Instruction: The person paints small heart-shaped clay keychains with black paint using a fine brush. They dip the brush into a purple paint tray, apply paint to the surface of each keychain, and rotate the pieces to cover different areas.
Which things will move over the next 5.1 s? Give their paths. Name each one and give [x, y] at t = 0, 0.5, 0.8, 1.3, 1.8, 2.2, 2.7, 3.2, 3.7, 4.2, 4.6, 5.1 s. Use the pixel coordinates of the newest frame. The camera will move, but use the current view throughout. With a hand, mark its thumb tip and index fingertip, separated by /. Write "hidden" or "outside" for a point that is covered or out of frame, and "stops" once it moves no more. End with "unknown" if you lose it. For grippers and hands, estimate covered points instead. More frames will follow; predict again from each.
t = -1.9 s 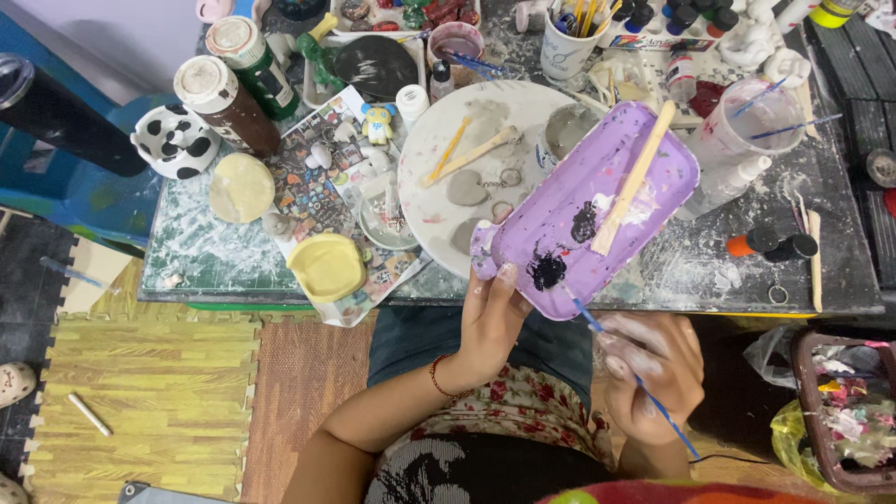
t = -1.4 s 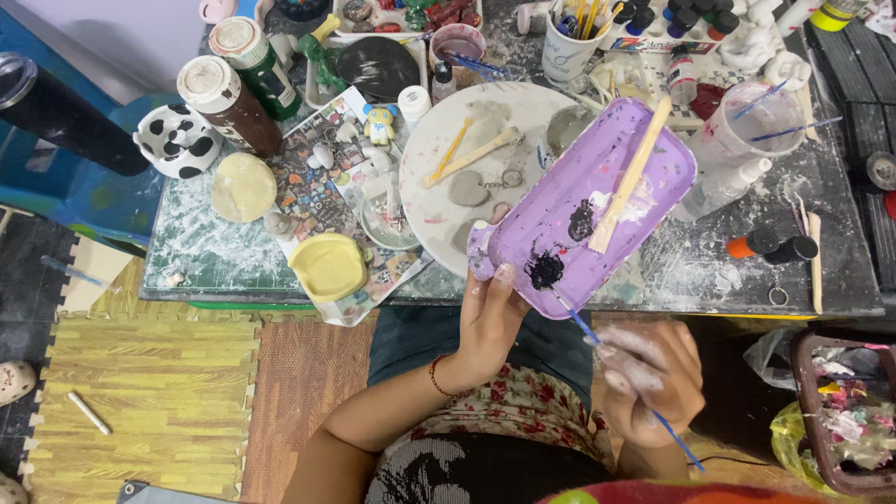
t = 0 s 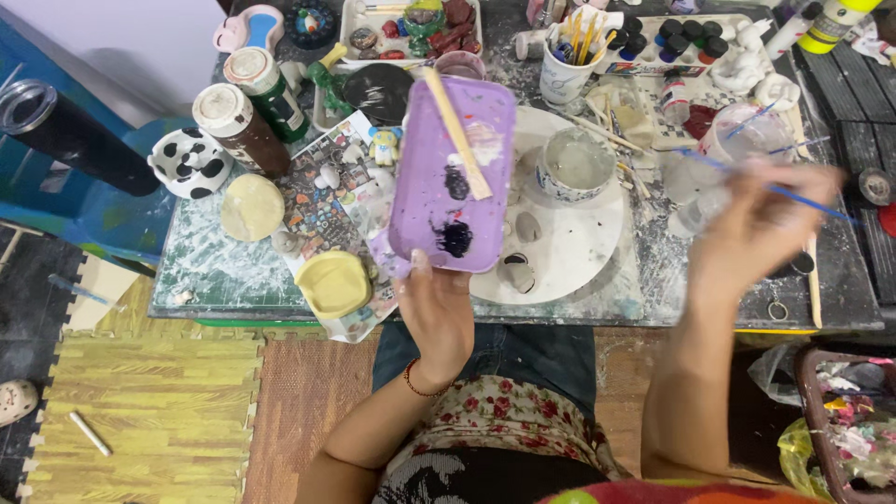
purple paint tray: [452, 174] [665, 130] [676, 126] [659, 178] [667, 187] [638, 201] [618, 216] [618, 222] stops
blue fine paintbrush: [763, 183] [791, 147] [861, 169] [848, 248] [814, 252] [774, 321] [712, 363] [700, 386] [694, 383] [681, 378] [684, 391] [678, 376]
left hand: [419, 260]/[423, 232] [602, 207]/[599, 163] [614, 206]/[599, 166] [590, 250]/[573, 191] [587, 259]/[570, 197] [555, 266]/[552, 214] [537, 287]/[528, 226] stops
right hand: [759, 157]/[755, 184] [786, 136]/[800, 151] [868, 141]/[856, 164] outside/[881, 253] [844, 239]/[815, 253] [820, 331]/[799, 311] [712, 351]/[686, 351] [691, 360]/[677, 349] [677, 366]/[674, 356] [668, 364]/[671, 349] [664, 387]/[656, 357] [659, 366]/[658, 346]

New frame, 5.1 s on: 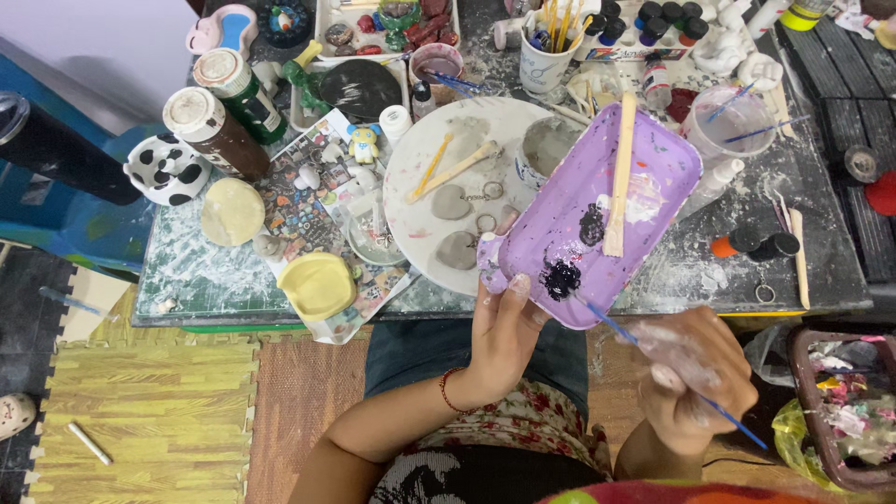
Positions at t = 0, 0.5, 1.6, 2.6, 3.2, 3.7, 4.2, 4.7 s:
blue fine paintbrush: [669, 370] [660, 370] [667, 366] [670, 373] [665, 376] [672, 371] [673, 358] [688, 356]
right hand: [649, 360]/[649, 339] [646, 361]/[652, 348] [660, 354]/[658, 340] [666, 356]/[665, 346] [659, 358]/[650, 343] [666, 354]/[663, 343] [687, 372]/[660, 347] [686, 340]/[673, 336]

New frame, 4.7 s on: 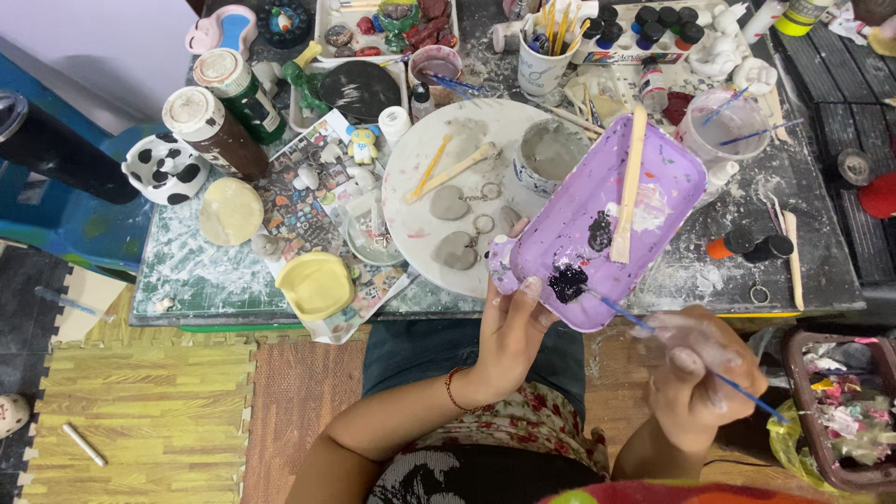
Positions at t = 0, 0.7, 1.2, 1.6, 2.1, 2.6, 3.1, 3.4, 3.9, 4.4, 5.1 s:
purple paint tray: [606, 221] [607, 222] [606, 222] [607, 222] [607, 221] [606, 222] [606, 220] [605, 222] [627, 215] [634, 145] [635, 133]
blue fine paintbrush: [686, 356] [669, 362] [665, 362] [667, 363] [674, 366] [665, 361] [666, 360] [680, 362] [689, 358] [879, 228] [869, 191]
left hand: [534, 281]/[522, 227] [536, 279]/[524, 226] [535, 278]/[524, 225] [536, 279]/[523, 225] [535, 280]/[524, 225] [536, 279]/[525, 225] [536, 277]/[524, 225] [535, 279]/[522, 227] [556, 273]/[546, 222] [581, 225]/[555, 171] [611, 205]/[574, 155]
right hand: [684, 340]/[670, 336] [663, 348]/[662, 343] [656, 349]/[657, 338] [668, 349]/[663, 339] [682, 356]/[671, 341] [669, 347]/[663, 342] [670, 343]/[661, 343] [676, 344]/[671, 341] [697, 349]/[679, 339] [883, 220]/[861, 212] outside/[865, 180]

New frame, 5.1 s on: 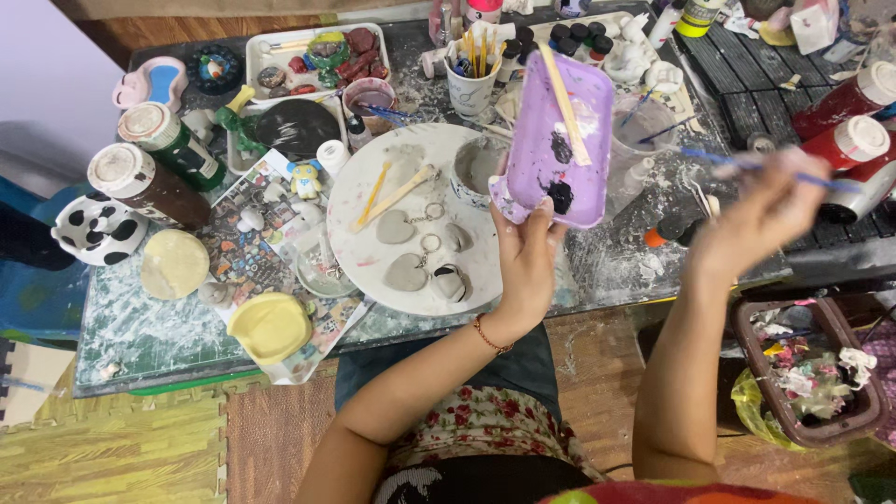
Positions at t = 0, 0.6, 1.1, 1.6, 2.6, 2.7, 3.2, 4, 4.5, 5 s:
purple paint tray: [559, 139] [593, 213] [584, 229] [579, 235] [585, 239] [585, 237] [590, 240] stops
blue fine paintbrush: [767, 169] [695, 313] [671, 354] [652, 371] [645, 373] [656, 360] [653, 364] stops
left hand: [546, 207]/[508, 164] [533, 279]/[523, 231] [525, 294]/[512, 239] [520, 297]/[510, 244] [527, 296]/[516, 242] stops
right hand: [791, 155]/[763, 160] [706, 307]/[695, 299] [664, 346]/[646, 333] [643, 355]/[638, 346] [651, 362]/[648, 353] [650, 351]/[647, 345] [651, 361]/[648, 352] [663, 360]/[647, 354] [660, 358]/[657, 353] [662, 357]/[650, 350]

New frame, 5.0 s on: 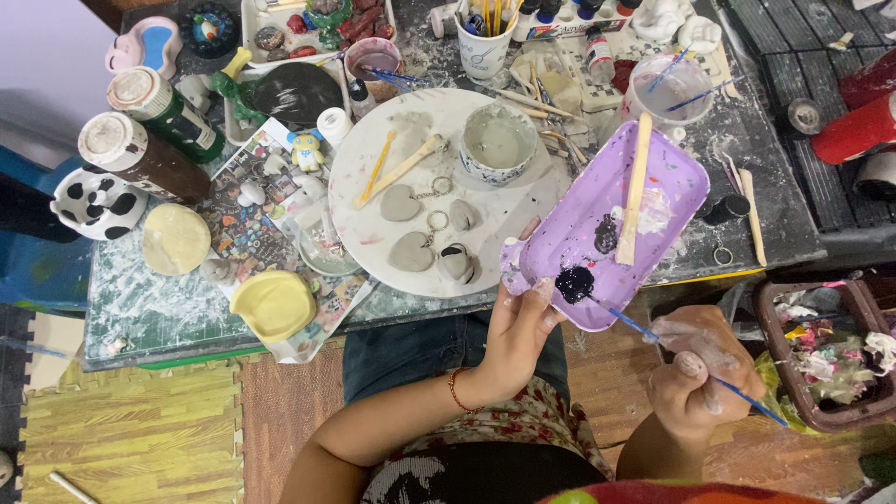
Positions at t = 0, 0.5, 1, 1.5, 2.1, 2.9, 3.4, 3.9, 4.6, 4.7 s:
purple paint tray: [613, 225] [615, 226] [621, 230] [622, 231] [641, 252] [625, 262] [613, 255] [604, 254] stops
blue fine paintbrush: [685, 360] [683, 359] [689, 360] [685, 354] [691, 362] [665, 332] [649, 319] [671, 305] [660, 309] [649, 309]
left hand: [548, 280]/[537, 224] [546, 284]/[538, 231] [550, 286]/[544, 233] [552, 284]/[546, 232] [570, 292]/[576, 260] [559, 277]/[572, 267] [552, 270]/[559, 251] [551, 288]/[531, 249] [497, 354]/[472, 331] [444, 309]/[443, 269]
right hand: [689, 350]/[675, 340] [684, 351]/[673, 341] [681, 351]/[665, 337] [683, 349]/[678, 341] [692, 367]/[685, 352] [666, 327]/[659, 326] [650, 314]/[638, 314] [695, 308]/[674, 304] [703, 323]/[664, 317] [685, 320]/[651, 315]

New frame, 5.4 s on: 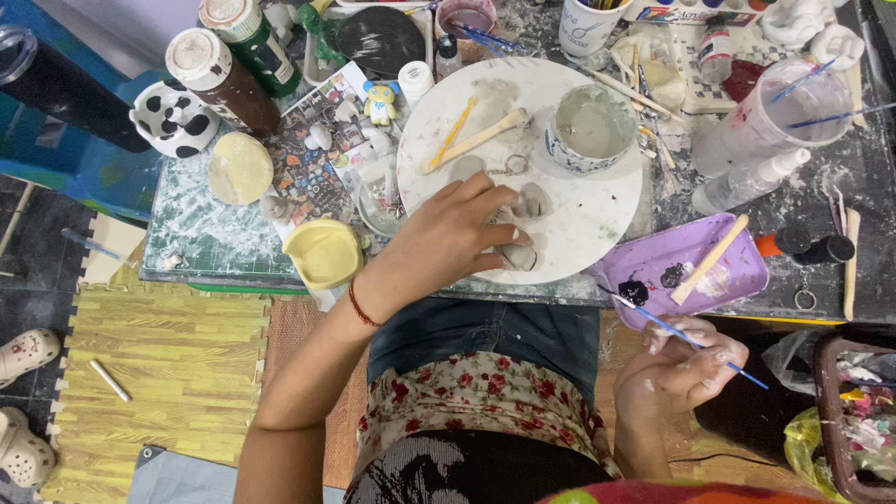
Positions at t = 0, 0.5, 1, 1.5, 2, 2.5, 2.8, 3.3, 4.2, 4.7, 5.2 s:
blue fine paintbrush: [685, 337] [650, 347] [624, 351] [645, 345] [633, 341] [638, 346] [648, 361] [659, 363] [676, 353] [665, 357] [737, 358]
clay heart keychain with black paint: [518, 252] [543, 259] [550, 255] [570, 253] stops
left hand: [499, 272]/[520, 246] [525, 272]/[527, 254] [538, 269]/[542, 253] [555, 269]/[567, 248] [555, 271]/[568, 248] [554, 272]/[568, 244] [554, 270]/[568, 243] [554, 270]/[565, 247] [551, 267]/[567, 242] stops
right hand: [724, 351]/[695, 343] [654, 341]/[676, 337] [638, 356]/[648, 344] [659, 351]/[664, 342] [638, 344]/[646, 333] [641, 344]/[648, 334] [656, 359]/[660, 350] [676, 368]/[674, 351] [693, 356]/[684, 341] [670, 346]/[675, 340] [738, 338]/[732, 330]

